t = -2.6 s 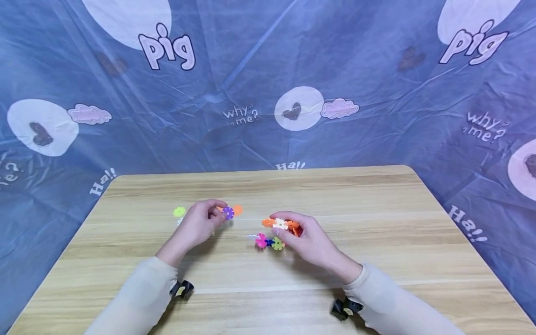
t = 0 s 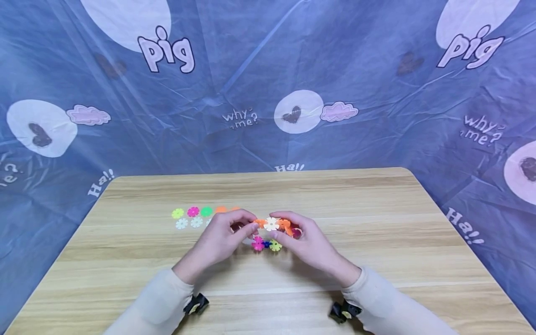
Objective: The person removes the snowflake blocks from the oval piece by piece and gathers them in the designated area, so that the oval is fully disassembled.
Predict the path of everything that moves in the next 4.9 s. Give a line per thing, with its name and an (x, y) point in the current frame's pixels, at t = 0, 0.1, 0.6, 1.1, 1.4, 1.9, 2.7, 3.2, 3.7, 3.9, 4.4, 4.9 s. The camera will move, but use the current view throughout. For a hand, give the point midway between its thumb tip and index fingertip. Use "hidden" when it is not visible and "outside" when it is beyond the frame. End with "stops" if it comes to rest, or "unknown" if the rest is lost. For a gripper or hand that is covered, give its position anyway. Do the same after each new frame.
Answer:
orange snowflake block: (260, 223) (258, 222) (257, 220) (257, 219) (257, 219) (255, 218) (244, 208) (245, 209) (250, 214) (251, 215) (252, 216) hidden
left hand: (263, 229) (261, 228) (267, 225) (268, 224) (266, 224) (265, 222) (248, 208) (249, 207) (253, 213) (255, 214) (254, 215) (261, 219)

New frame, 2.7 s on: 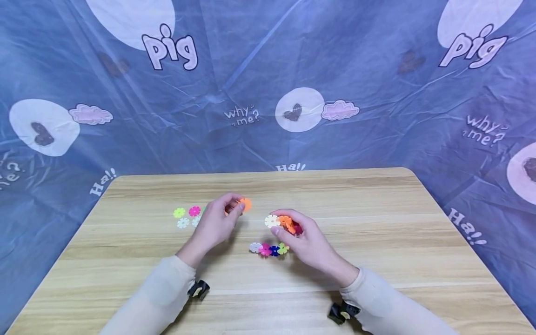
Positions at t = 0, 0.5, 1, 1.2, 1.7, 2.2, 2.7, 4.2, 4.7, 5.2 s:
orange snowflake block: (245, 205) (246, 206) (251, 211) (252, 213) (253, 214) hidden hidden (253, 215) stops
white snowflake block: (271, 221) (271, 222) (271, 221) (271, 222) (271, 221) (272, 220) (270, 222) (257, 224) (255, 227) (250, 220)
orange snowflake block: (282, 220) (282, 220) (282, 220) (282, 220) (282, 220) (283, 219) (281, 220) (267, 224) (267, 227) (269, 223)
left hand: (248, 205) (249, 204) (254, 210) (255, 211) (254, 212) (262, 216) (270, 225) (264, 228) (263, 233) (254, 223)

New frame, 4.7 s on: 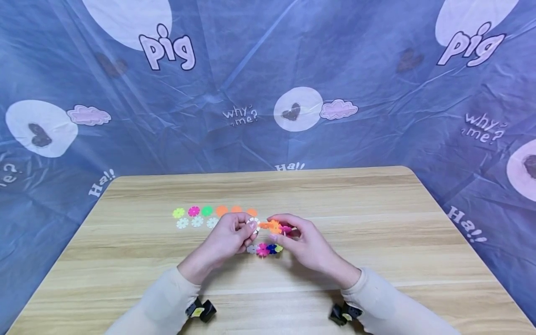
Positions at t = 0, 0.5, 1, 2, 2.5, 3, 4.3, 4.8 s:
white snowflake block: (253, 225) (248, 218) (244, 218) (244, 226) stops
left hand: (262, 231) (253, 221) (246, 220) (244, 226) (244, 227) (265, 225) (270, 231) (266, 225)

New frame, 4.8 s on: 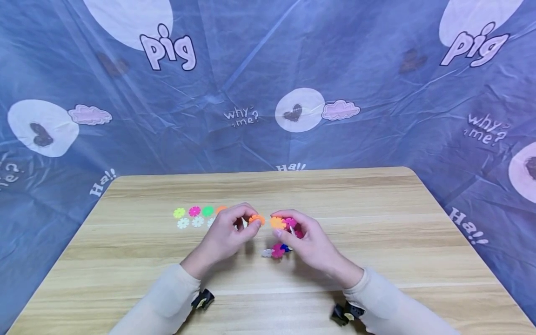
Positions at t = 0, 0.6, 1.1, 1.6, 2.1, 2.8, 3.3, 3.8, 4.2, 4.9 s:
orange snowflake block: (257, 220) (259, 212) (263, 212) stops
light orange snowflake block: (277, 222) (278, 222) (279, 222) (278, 223) (278, 224) (278, 223) (278, 225) (275, 226) (268, 227) (260, 223)
pink snowflake block: (289, 221) (290, 221) (291, 222) (290, 222) (290, 223) (290, 223) (289, 225) (287, 226) (281, 227) (271, 223)
left hand: (266, 224) (265, 213) (268, 211) (268, 212) (270, 213) (264, 209) (268, 221) (273, 233) (268, 233) (260, 227)

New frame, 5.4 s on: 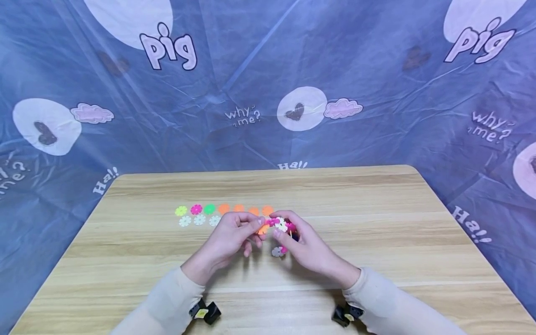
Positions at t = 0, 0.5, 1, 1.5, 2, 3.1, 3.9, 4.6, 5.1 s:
pink snowflake block: (273, 221) (273, 221) (273, 221) (275, 218) (277, 218) (276, 217) (272, 218) (264, 215) (266, 216)

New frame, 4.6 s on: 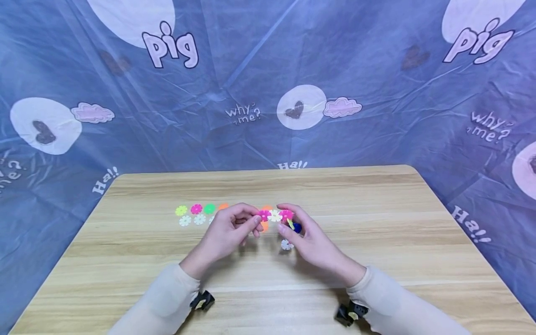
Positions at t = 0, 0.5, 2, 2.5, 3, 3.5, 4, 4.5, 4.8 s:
multicolored snowflake block chain: (290, 221) (292, 223) (296, 223) (298, 223) (302, 223) (306, 223) (308, 224) (306, 224) (302, 224)
pink snowflake block: (264, 215) (266, 216) (262, 215) (264, 212) (276, 212) (280, 212) (282, 215) (282, 215) hidden
left hand: (266, 221) (273, 222) (272, 220) (274, 216) (282, 216) (286, 217) (288, 215) (286, 218) (287, 222)
right hand: (282, 218) (281, 219) (284, 220) (287, 220) (291, 220) (296, 220) (300, 222) (298, 222) (293, 223)

